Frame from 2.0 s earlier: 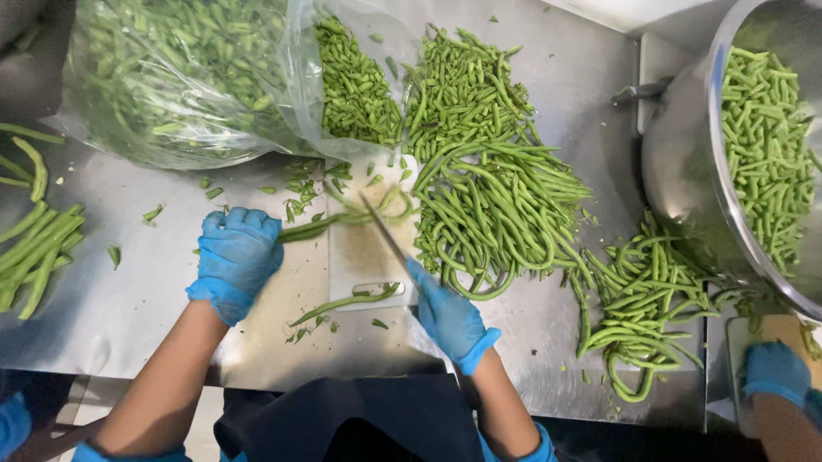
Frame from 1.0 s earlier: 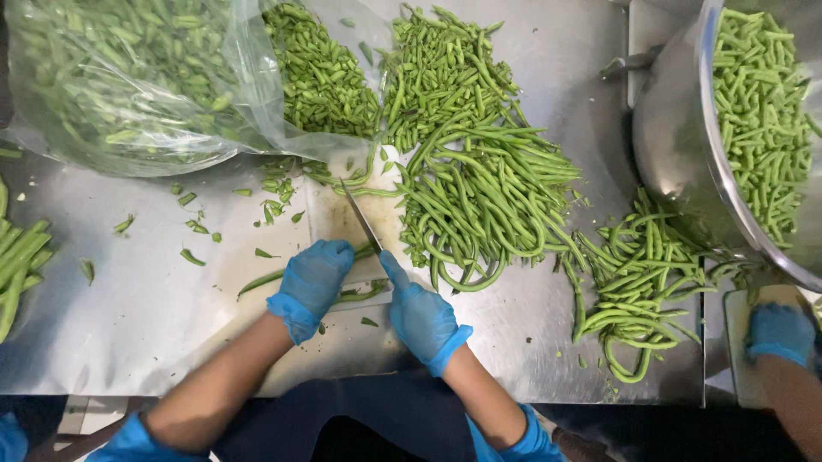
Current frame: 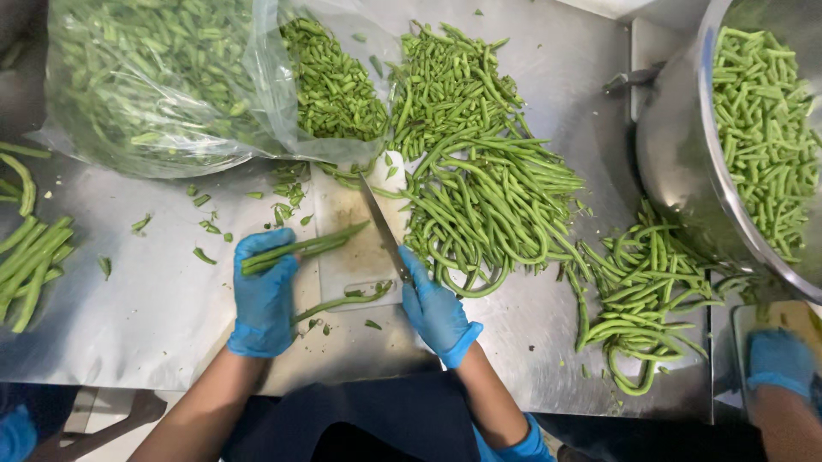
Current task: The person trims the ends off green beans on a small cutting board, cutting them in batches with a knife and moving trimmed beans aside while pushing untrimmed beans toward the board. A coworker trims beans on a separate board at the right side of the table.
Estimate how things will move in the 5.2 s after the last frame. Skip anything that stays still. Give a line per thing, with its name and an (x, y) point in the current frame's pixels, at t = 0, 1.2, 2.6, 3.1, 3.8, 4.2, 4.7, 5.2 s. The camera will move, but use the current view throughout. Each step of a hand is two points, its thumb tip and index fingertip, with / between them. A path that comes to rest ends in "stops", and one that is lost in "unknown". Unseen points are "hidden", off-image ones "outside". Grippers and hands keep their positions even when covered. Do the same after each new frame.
large kitchen knife: (388, 236) (354, 221) (373, 239) (356, 224) (380, 235) (371, 236) (410, 237) (376, 239)
small bunch of green beans: (303, 248) (292, 253) (71, 266) stops
long green bean: (342, 302) (342, 302) (337, 276) (342, 273) (350, 269) (353, 265) hidden hidden
slender green bean: (381, 193) (381, 193) (381, 193) (381, 193) (381, 193) (381, 193) (375, 190) (353, 262)
left hand: (298, 247)/(268, 221) (356, 238)/(362, 225) (364, 261)/(359, 262) (364, 249)/(363, 243) (337, 276)/(331, 268) (362, 268)/(362, 257) (368, 199)/(375, 176) (334, 249)/(348, 239)
right hand: (406, 289)/(409, 248) (392, 279)/(378, 239) (401, 304)/(395, 258) (382, 285)/(372, 235) (406, 294)/(403, 251) (402, 301)/(393, 255) (422, 290)/(426, 249) (410, 298)/(404, 254)

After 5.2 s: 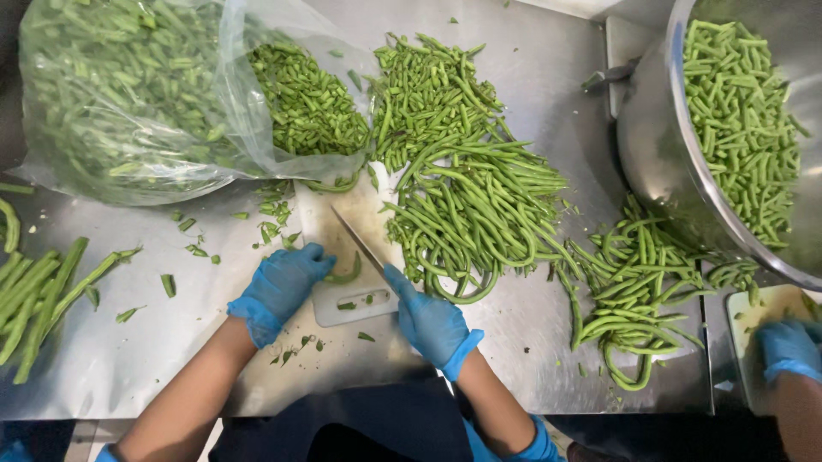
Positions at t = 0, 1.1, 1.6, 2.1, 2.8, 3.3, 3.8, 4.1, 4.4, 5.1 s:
large kitchen knife: (366, 250) (350, 257) (339, 239) (394, 246) (429, 242) (478, 231) (421, 228) (427, 230) (424, 229) (465, 220)
curved green bean: (339, 187) (339, 187) (339, 187) (339, 187) (339, 187) (331, 181) (373, 264) (372, 261) (373, 264) (358, 271)
left hand: (324, 263)/(338, 252) (325, 289)/(329, 274) (320, 281)/(322, 263) (348, 210)/(343, 200) (387, 287)/(400, 275) (332, 193)/(336, 182) (359, 281)/(375, 258) (357, 274)/(367, 255) (350, 276)/(359, 249) (330, 275)/(333, 260)
right hand: (404, 307)/(395, 264) (392, 307)/(374, 264) (375, 292)/(365, 251) (408, 294)/(409, 257) (410, 287)/(404, 289) (460, 264)/(456, 261) (424, 264)/(410, 278) (425, 269)/(413, 290) (422, 267)/(409, 291) (459, 247)/(436, 257)

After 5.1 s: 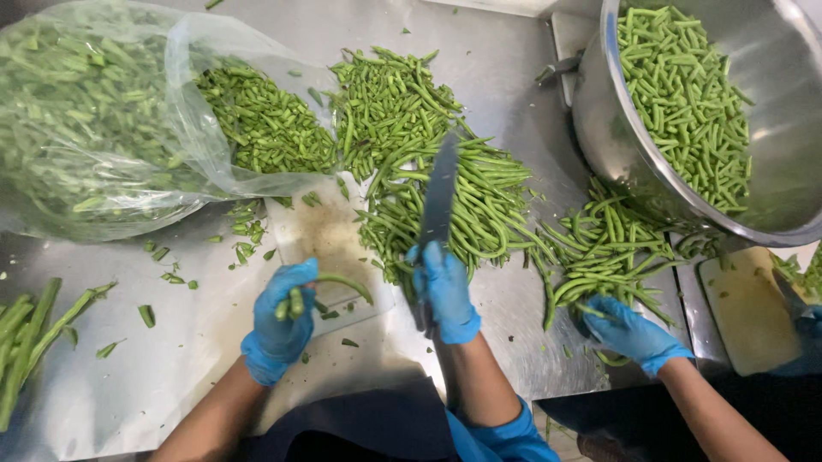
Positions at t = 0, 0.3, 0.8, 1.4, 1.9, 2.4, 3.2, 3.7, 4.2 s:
large kitchen knife: (437, 218) (432, 207) (347, 219) (354, 231) (376, 255) (340, 319) (354, 318) (354, 318) (361, 313)
curved green bean: (337, 280) (308, 258) (327, 265) (301, 311) hidden hidden hidden hidden hidden
handful of green beans: hidden hidden hidden hidden hidden hidden (501, 191) (498, 197) (571, 135)
left hand: (309, 286)/(310, 271) (281, 276)/(277, 265) (311, 291)/(304, 285) (285, 323)/(299, 297) (152, 288)/(141, 259) (365, 246)/(381, 205) (519, 223)/(509, 191) (509, 226)/(512, 199) (614, 138)/(613, 114)
right hand: (434, 245)/(414, 258) (430, 245)/(423, 260) (364, 264)/(360, 248) (367, 275)/(354, 282) (391, 283)/(373, 296) (352, 334)/(356, 345) (350, 335)/(348, 336) (355, 334)/(346, 327) (370, 323)/(355, 310)

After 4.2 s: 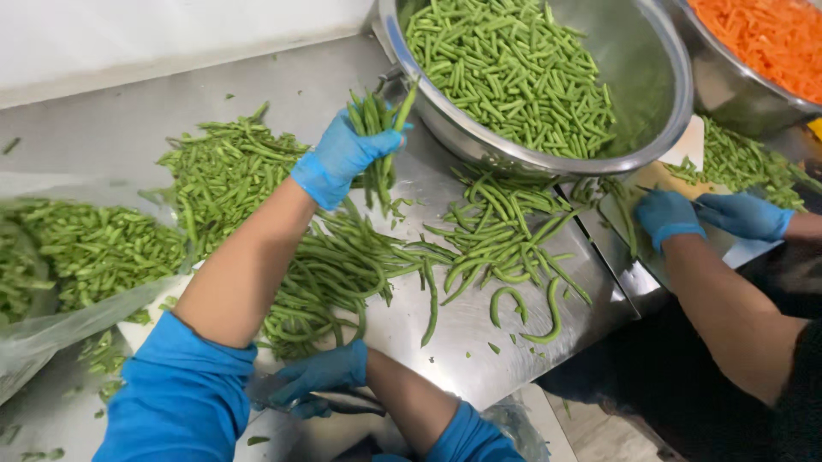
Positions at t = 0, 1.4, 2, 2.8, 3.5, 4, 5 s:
large kitchen knife: (276, 393) (242, 331) (237, 336) (221, 333) (275, 292) (212, 313) (257, 311)
handful of green beans: (379, 144) (159, 400) (176, 397) (170, 399) (179, 352) (169, 375) (205, 381)
left hand: (415, 132)/(411, 109) (225, 377)/(163, 332) (242, 366)/(186, 332) (228, 371)/(196, 338) (197, 327)/(181, 298) (145, 348)/(111, 327) (226, 397)/(200, 334)
right hand: (286, 401)/(272, 391) (286, 363)/(276, 337) (291, 370)/(285, 349) (261, 367)/(258, 344) (294, 315)/(300, 297) (224, 379)/(230, 328) (292, 355)/(285, 325)

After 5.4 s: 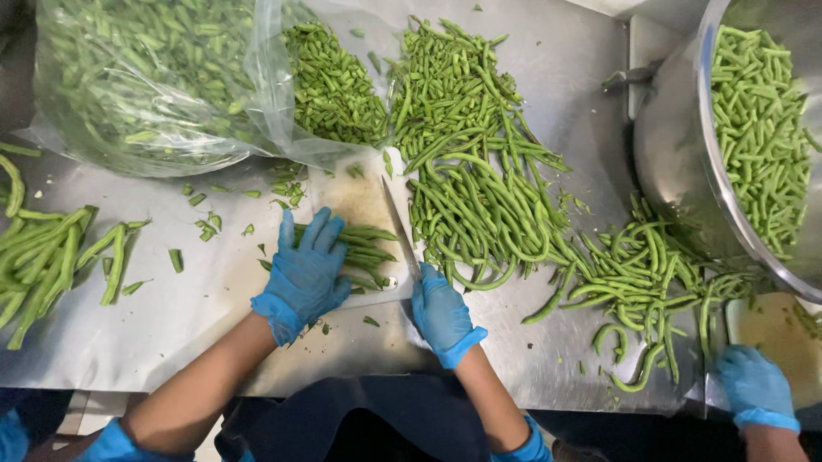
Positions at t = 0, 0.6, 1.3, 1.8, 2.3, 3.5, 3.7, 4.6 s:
large kitchen knife: (402, 234) (396, 234) (397, 209) (387, 221) (393, 232) (409, 209) (375, 204) (370, 193)
left hand: (347, 279)/(339, 247) (374, 280)/(377, 229) (360, 277)/(346, 209) (371, 270)/(350, 204) (372, 270)/(352, 206) (350, 291)/(332, 208) (349, 287)/(327, 209) (354, 267)/(346, 238)
right hand: (418, 285)/(422, 268) (414, 284)/(417, 262) (397, 262)/(407, 232) (401, 277)/(404, 246) (410, 288)/(419, 260) (410, 251)/(421, 234) (376, 255)/(382, 230) (368, 244)/(376, 210)

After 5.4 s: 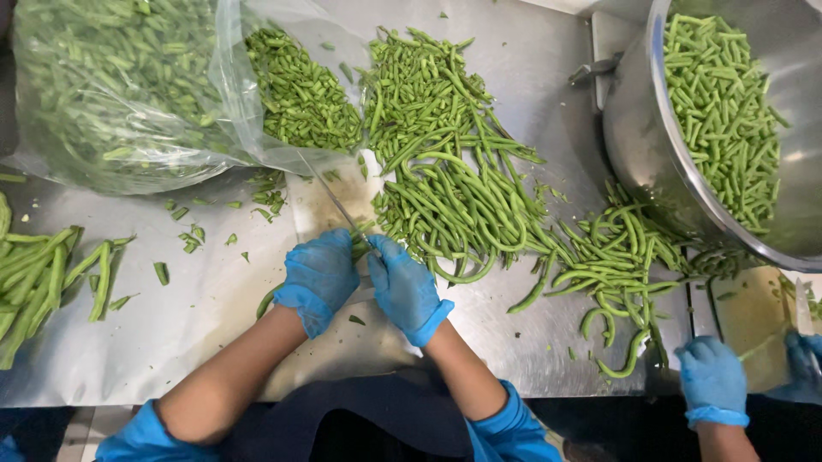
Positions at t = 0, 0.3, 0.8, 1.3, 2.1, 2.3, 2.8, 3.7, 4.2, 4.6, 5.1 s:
large kitchen knife: (344, 213) (362, 209) (401, 238) (369, 264) (372, 277) (374, 278) (374, 273) (388, 269) (401, 224) (401, 220) (418, 262)
handful of green beans: (326, 263) (327, 267) (68, 256) (101, 263) hidden hidden hidden (64, 274) stops
handful of long green beans: hidden hidden hidden hidden (504, 209) (495, 213) (502, 208) (385, 204) (305, 242) (297, 246) (296, 248)
left hand: (349, 262)/(341, 249) (351, 268)/(344, 256) (126, 286)/(94, 273) (167, 274)/(149, 245) (490, 232)/(518, 198) (478, 223)/(509, 206) (495, 207)/(500, 196) (349, 223)/(355, 199) (295, 281)/(286, 209) (295, 287)/(294, 213) (260, 275)/(275, 260)
right hand: (373, 260)/(372, 241) (376, 252)/(374, 256) (411, 275)/(405, 291) (385, 291)/(371, 299) (374, 294)/(359, 303) (375, 293)/(363, 303) (371, 290)/(364, 303) (394, 291)/(382, 259) (415, 262)/(417, 233) (415, 261)/(423, 235) (430, 300)/(431, 278)

